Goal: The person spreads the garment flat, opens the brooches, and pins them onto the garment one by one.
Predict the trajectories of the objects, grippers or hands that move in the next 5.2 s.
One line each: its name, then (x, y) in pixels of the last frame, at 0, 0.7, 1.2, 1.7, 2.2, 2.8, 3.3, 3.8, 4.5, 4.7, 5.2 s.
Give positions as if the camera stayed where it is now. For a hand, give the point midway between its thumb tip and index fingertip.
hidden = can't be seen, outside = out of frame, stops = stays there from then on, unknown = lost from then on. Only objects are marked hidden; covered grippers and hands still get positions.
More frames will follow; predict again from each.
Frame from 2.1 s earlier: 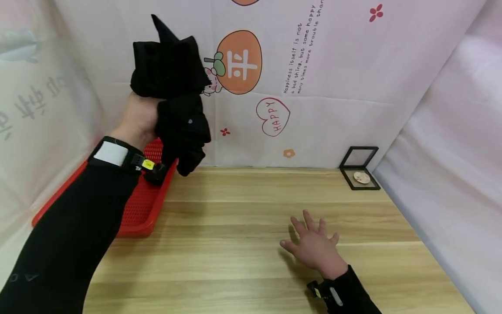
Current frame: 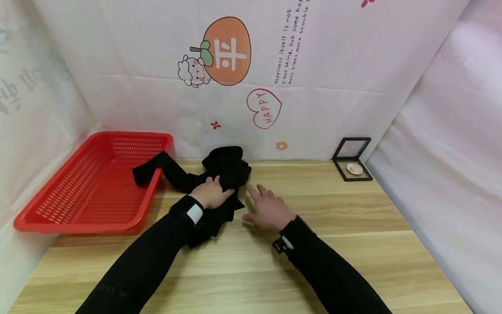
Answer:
black button-up shirt: (222, 188) (222, 191) (225, 194) (228, 192) (227, 193) (225, 193) (223, 211) (223, 218) (224, 218) (221, 222) (226, 216)
left hand: (231, 184) (232, 182) (222, 176) (246, 201) (248, 209) (247, 204) (248, 181) (247, 188) (249, 178) (257, 187) (245, 175)
right hand: (250, 201) (236, 206) (258, 201) (274, 197) (264, 194) (269, 175) (252, 190) (254, 185) (256, 177) (255, 169) (259, 169)

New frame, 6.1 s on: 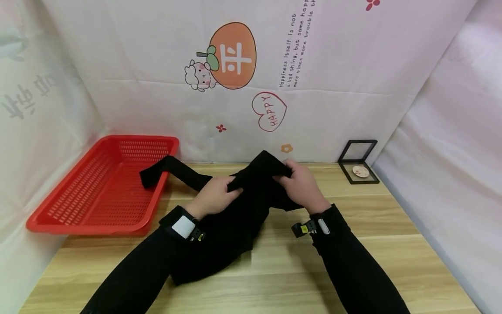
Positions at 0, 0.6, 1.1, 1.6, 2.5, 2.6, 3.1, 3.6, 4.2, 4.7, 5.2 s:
black button-up shirt: (237, 216) (236, 214) (237, 201) (239, 197) (238, 196) (237, 196) (238, 196) (238, 196) (251, 194) (252, 210) (259, 212)
left hand: (248, 188) (234, 176) (267, 184) (259, 187) (267, 187) (268, 189) (268, 190) (270, 194) (259, 188) (267, 192) (249, 214)
right hand: (279, 177) (282, 189) (273, 176) (273, 173) (279, 169) (277, 169) (279, 171) (282, 171) (300, 157) (293, 168) (325, 146)

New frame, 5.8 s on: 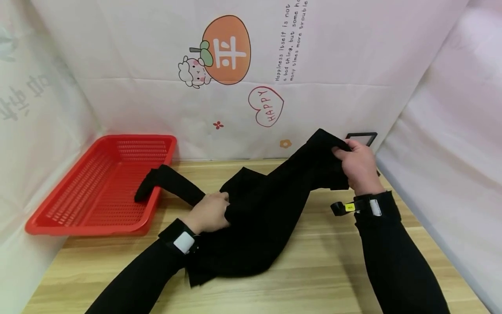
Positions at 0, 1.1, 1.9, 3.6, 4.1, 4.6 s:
black button-up shirt: (263, 212) (254, 200) (251, 197) (255, 201) stops
left hand: (233, 219) (232, 207) (223, 202) (236, 214) (225, 208) (212, 205)
right hand: (339, 148) (317, 196) (333, 194) unknown

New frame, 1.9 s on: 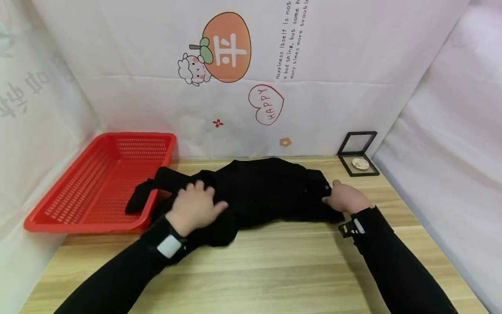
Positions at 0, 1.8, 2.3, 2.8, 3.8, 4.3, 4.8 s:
black button-up shirt: (251, 195) (254, 199) (250, 199) (251, 201) (244, 195) (238, 198) (244, 201)
left hand: (222, 200) (236, 213) (225, 207) (212, 204) (296, 202) (275, 200) (281, 196)

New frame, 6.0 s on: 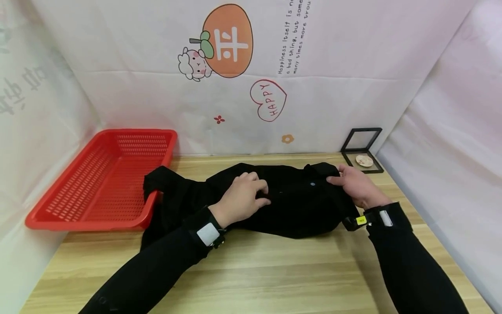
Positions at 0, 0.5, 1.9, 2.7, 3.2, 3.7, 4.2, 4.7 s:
black button-up shirt: (251, 201) (255, 199) (259, 197) (260, 197) (262, 207) stops
left hand: (272, 199) (249, 201) (184, 182) (198, 196) (202, 215) (211, 220) (217, 198) (217, 201)
right hand: (333, 178) (339, 174) (355, 184) (378, 201) unknown

